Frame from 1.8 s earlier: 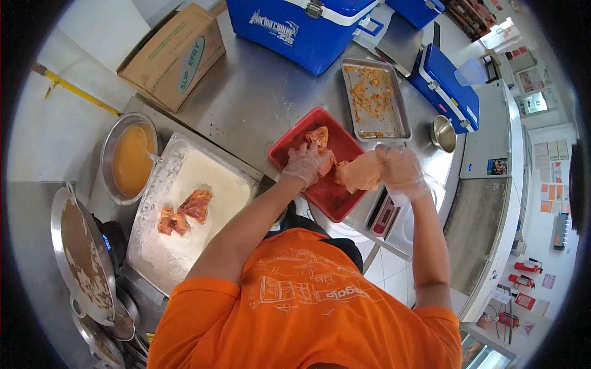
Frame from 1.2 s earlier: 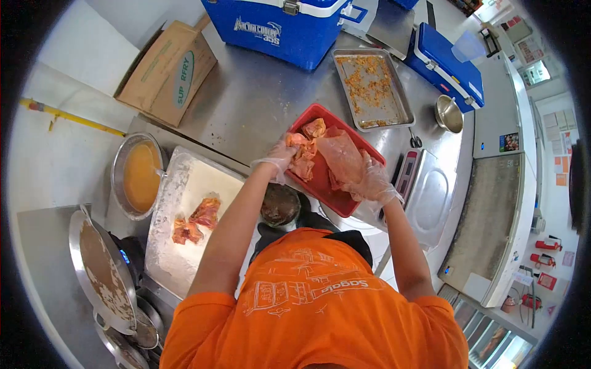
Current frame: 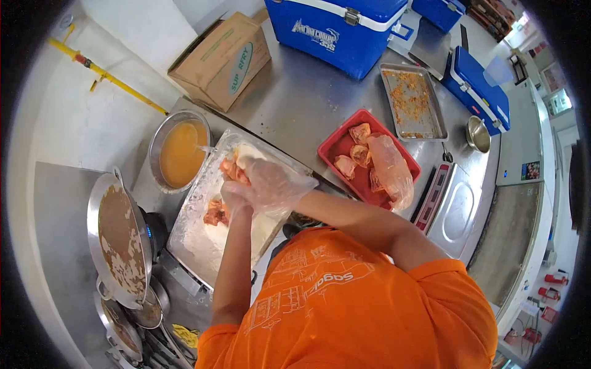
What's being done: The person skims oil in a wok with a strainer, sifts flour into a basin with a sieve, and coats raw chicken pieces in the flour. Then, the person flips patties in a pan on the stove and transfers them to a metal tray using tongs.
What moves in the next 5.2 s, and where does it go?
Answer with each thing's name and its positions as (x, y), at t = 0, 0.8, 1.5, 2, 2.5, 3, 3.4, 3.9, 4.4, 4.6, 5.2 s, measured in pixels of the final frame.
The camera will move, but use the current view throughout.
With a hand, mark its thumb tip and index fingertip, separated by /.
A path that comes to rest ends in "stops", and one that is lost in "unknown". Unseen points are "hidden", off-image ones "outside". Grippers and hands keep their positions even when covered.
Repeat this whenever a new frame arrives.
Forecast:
raw chicken piece: (234, 169) (224, 206) hidden hidden hidden hidden hidden hidden hidden hidden hidden
raw chicken piece: (360, 155) (354, 156) (240, 177) (217, 206) (225, 201) hidden hidden hidden hidden hidden hidden
raw chicken piece: (345, 166) (345, 166) (345, 166) (345, 166) (345, 166) (321, 156) (230, 179) (218, 217) (205, 207) (202, 209) hidden
raw chicken piece: (360, 133) (360, 133) (360, 133) (360, 133) (360, 133) (360, 133) (360, 133) (360, 133) (361, 132) (360, 129) (234, 195)
left hand: (239, 168)/(240, 167) (215, 201)/(216, 202) (232, 182)/(240, 173) (228, 203)/(230, 212) (216, 201)/(220, 200) (226, 188)/(224, 186) (241, 186)/(239, 185) (226, 207)/(230, 213) (206, 209)/(206, 208) (206, 207)/(205, 206) (217, 190)/(227, 193)
right hand: (237, 177)/(246, 172) (344, 157)/(350, 157) (240, 187)/(241, 176) (219, 217)/(230, 210) (335, 155)/(338, 137) (317, 162)/(312, 156) (227, 189)/(227, 181) (217, 223)/(223, 216) (349, 136)/(354, 128) (349, 133)/(354, 127) (227, 188)/(231, 184)

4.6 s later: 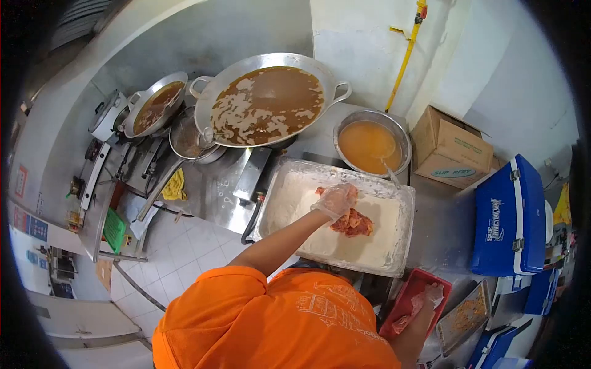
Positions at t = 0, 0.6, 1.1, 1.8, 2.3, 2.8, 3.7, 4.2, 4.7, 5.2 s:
raw chicken piece: (436, 292) (375, 223) (364, 213) (367, 204) hidden hidden hidden hidden hidden hidden
raw chicken piece: (419, 322) (419, 322) (419, 322) (425, 327) (425, 242) (382, 213) hidden hidden hidden hidden
raw chicken piece: hidden hidden hidden (418, 340) (418, 340) (418, 340) (420, 314) (377, 209) (352, 196) (361, 210)
left hand: (354, 198)/(351, 196) (376, 207)/(371, 214) (365, 198)/(370, 209) (364, 189)/(358, 186) (402, 221)/(405, 228) (362, 204)/(368, 214) (388, 221)/(387, 210) (374, 200)/(372, 205) (350, 191)/(361, 196) (351, 195)/(350, 202)
right hand: (431, 284)/(436, 286) (382, 216)/(383, 217) (371, 198)/(361, 205) (404, 321)/(408, 322) (404, 229)/(407, 229) (363, 212)/(362, 214) (413, 311)/(416, 311) (373, 210)/(376, 204) (352, 191)/(355, 190) (362, 220)/(367, 209)

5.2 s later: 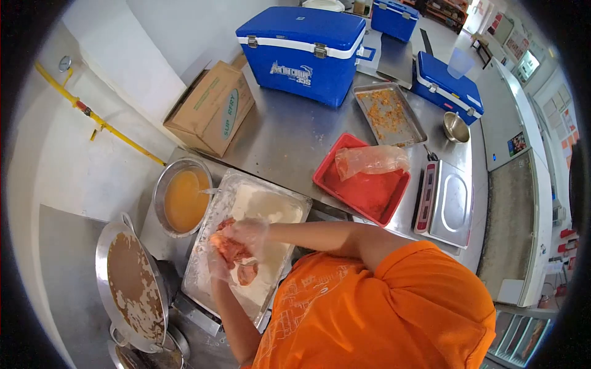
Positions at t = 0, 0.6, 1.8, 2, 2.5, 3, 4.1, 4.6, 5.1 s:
metal tray with crumbs: (389, 114) (389, 114) (389, 114) (389, 114) (389, 114) (395, 114) outside outside outside
left hand: (215, 244)/(224, 243) (241, 237)/(240, 235) (222, 242)/(219, 242) (225, 235)/(224, 236) (194, 247)/(204, 225) (215, 279)/(220, 261) outside outside outside
right hand: (231, 248)/(226, 237) (252, 191)/(244, 236) (256, 209)/(250, 211) (268, 219)/(268, 213) (364, 133)/(368, 132) (411, 138)/(409, 137) outside outside outside

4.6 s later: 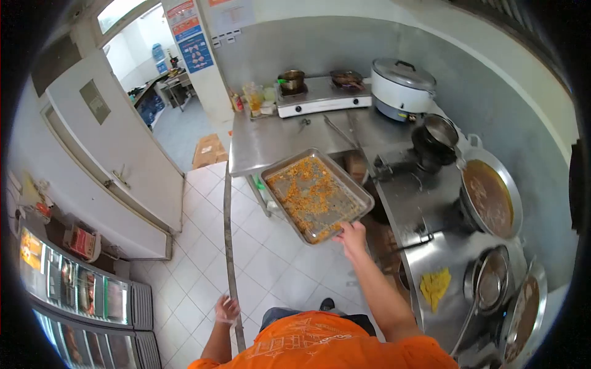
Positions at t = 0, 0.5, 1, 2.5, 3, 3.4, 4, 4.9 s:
metal tray with crumbs: (316, 196) (287, 145) stops
metal tongs: (342, 132) (342, 132) (344, 129) (355, 81) (353, 78) (311, 134) (357, 76) (358, 82)
browned patty: hidden hidden (338, 71) (341, 67) (333, 65) (289, 137) (289, 145) (289, 145)
left hand: (223, 297)/(229, 298) (240, 284)/(244, 288) (237, 209)/(237, 212) (256, 217)/(261, 222) (255, 209)/(257, 216) (249, 202)/(250, 208) (243, 214)/(245, 219) (250, 213)/(252, 218)
right hand: (342, 223)/(341, 222) (298, 157)/(299, 159) (344, 130)/(357, 123) (352, 73)/(351, 78) (351, 72)/(352, 77) (320, 122)/(324, 125) (355, 77)/(358, 78) (355, 73)/(352, 78)

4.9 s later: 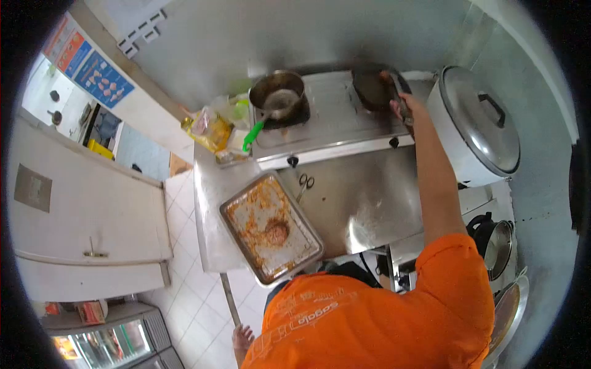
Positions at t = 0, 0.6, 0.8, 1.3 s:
metal tongs: (400, 103) (398, 136) (330, 206) (363, 204)
browned patty: (385, 78) (365, 92) (289, 178) (259, 220)
left hand: (240, 327)/(243, 325) (237, 320)/(240, 321) (231, 309)/(235, 309) (232, 294)/(233, 291)
right hand: (399, 93)/(394, 101) (404, 147)/(402, 158) (347, 224)/(348, 229) (368, 223)/(383, 206)

